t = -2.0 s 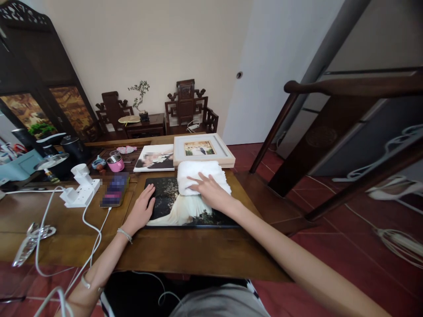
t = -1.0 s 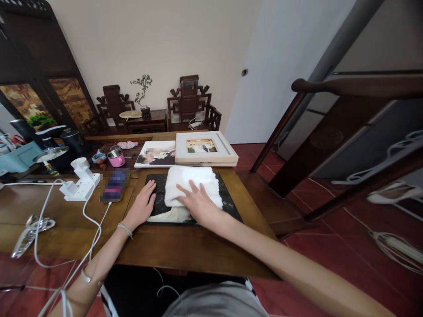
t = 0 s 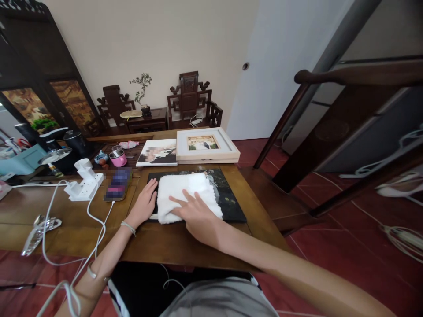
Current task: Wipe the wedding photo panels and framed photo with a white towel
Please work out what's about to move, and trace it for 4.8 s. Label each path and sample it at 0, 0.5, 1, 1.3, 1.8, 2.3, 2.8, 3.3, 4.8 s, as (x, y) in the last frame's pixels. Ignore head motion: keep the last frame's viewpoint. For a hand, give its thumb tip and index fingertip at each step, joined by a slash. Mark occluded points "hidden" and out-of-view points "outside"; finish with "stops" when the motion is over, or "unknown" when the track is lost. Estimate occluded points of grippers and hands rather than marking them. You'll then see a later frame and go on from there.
folded white towel: (186, 196) (188, 183) (184, 182) (184, 182) (185, 185) (186, 206) (187, 178) (187, 201) (195, 176)
right hand: (193, 216)/(169, 211) (191, 204)/(171, 197) (188, 199)/(168, 194) (182, 200)/(168, 194) (189, 204)/(170, 199) (177, 229)/(171, 227) (180, 193)/(170, 189) (192, 225)/(173, 221) (201, 192)/(180, 187)

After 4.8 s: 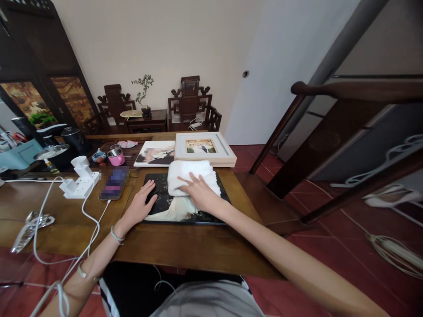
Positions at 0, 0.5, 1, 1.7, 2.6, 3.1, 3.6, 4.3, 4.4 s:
folded white towel: (192, 178) (198, 214) (205, 183) (212, 175) (212, 175) (229, 218) (211, 174) (207, 179) (205, 176)
right hand: (197, 194)/(177, 188) (211, 244)/(184, 239) (215, 204)/(190, 197) (222, 194)/(196, 187) (221, 192)/(197, 186) (254, 252)/(221, 247) (222, 192)/(196, 186) (217, 197)/(193, 191) (213, 193)/(190, 186)

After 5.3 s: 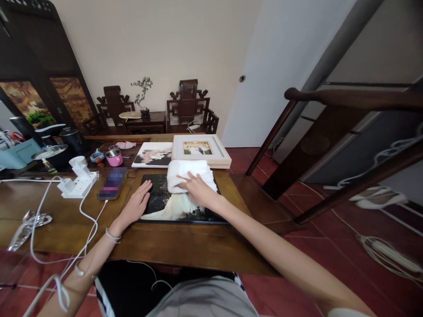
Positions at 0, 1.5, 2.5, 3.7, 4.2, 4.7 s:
folded white towel: (190, 176) (183, 196) (182, 188) (162, 173) (198, 177) (208, 192)
right hand: (196, 191)/(175, 186) (187, 218)/(167, 213) (185, 208)/(166, 201) (159, 184)/(146, 180) (205, 194)/(184, 189) (222, 214)/(195, 209)

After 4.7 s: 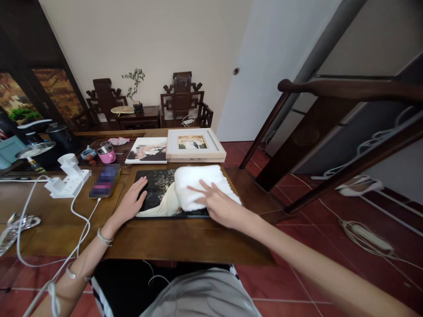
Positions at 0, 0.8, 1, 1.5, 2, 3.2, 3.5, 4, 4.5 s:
folded white towel: (203, 187) (215, 209) (206, 181) (209, 190) (201, 179) (190, 176) (195, 211) (180, 170) (183, 206)
right hand: (217, 208)/(190, 205) (240, 240)/(207, 239) (221, 199)/(194, 195) (224, 215)/(196, 212) (214, 198)/(188, 194) (194, 193)/(173, 185) (205, 246)/(179, 237) (185, 185)/(165, 181) (190, 235)/(170, 231)

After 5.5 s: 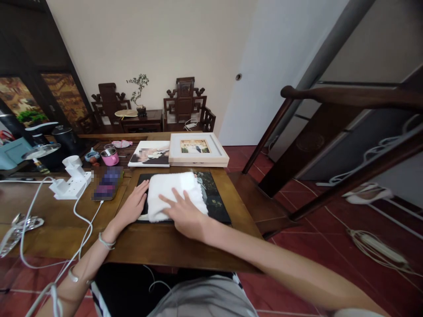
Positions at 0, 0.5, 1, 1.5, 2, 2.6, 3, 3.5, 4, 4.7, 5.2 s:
folded white towel: (175, 195) (174, 184) (183, 192) (166, 218) (171, 175) (200, 175) (211, 211) (203, 177) (212, 204) (215, 217) (199, 175)
left hand: (147, 194)/(152, 183) (147, 194)/(153, 183) (148, 194)/(153, 184) (140, 187)/(146, 177) (150, 195)/(154, 186) stops
right hand: (178, 217)/(159, 212) (175, 205)/(159, 197) (185, 214)/(167, 206) (176, 243)/(158, 244) (172, 187)/(154, 182) (210, 190)/(187, 186) (232, 242)/(201, 240) (216, 192)/(190, 189) (230, 232)/(201, 229) (230, 251)/(206, 248) (203, 191)/(183, 185)

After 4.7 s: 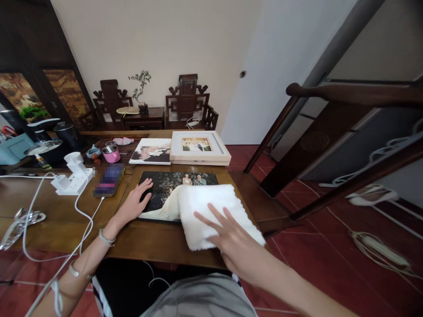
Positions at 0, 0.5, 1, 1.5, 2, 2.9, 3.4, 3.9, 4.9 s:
folded white towel: (215, 215) (200, 173) (207, 218) (190, 173) (194, 213) (189, 218) (176, 172) (184, 219) (189, 199)
right hand: (229, 249)/(206, 245) (204, 189)/(184, 183) (219, 256)/(190, 247) (191, 188)/(174, 182) (201, 248)/(177, 238) (191, 258)/(174, 247) (178, 187)/(161, 181) (186, 258)/(172, 249) (201, 222)/(174, 220)

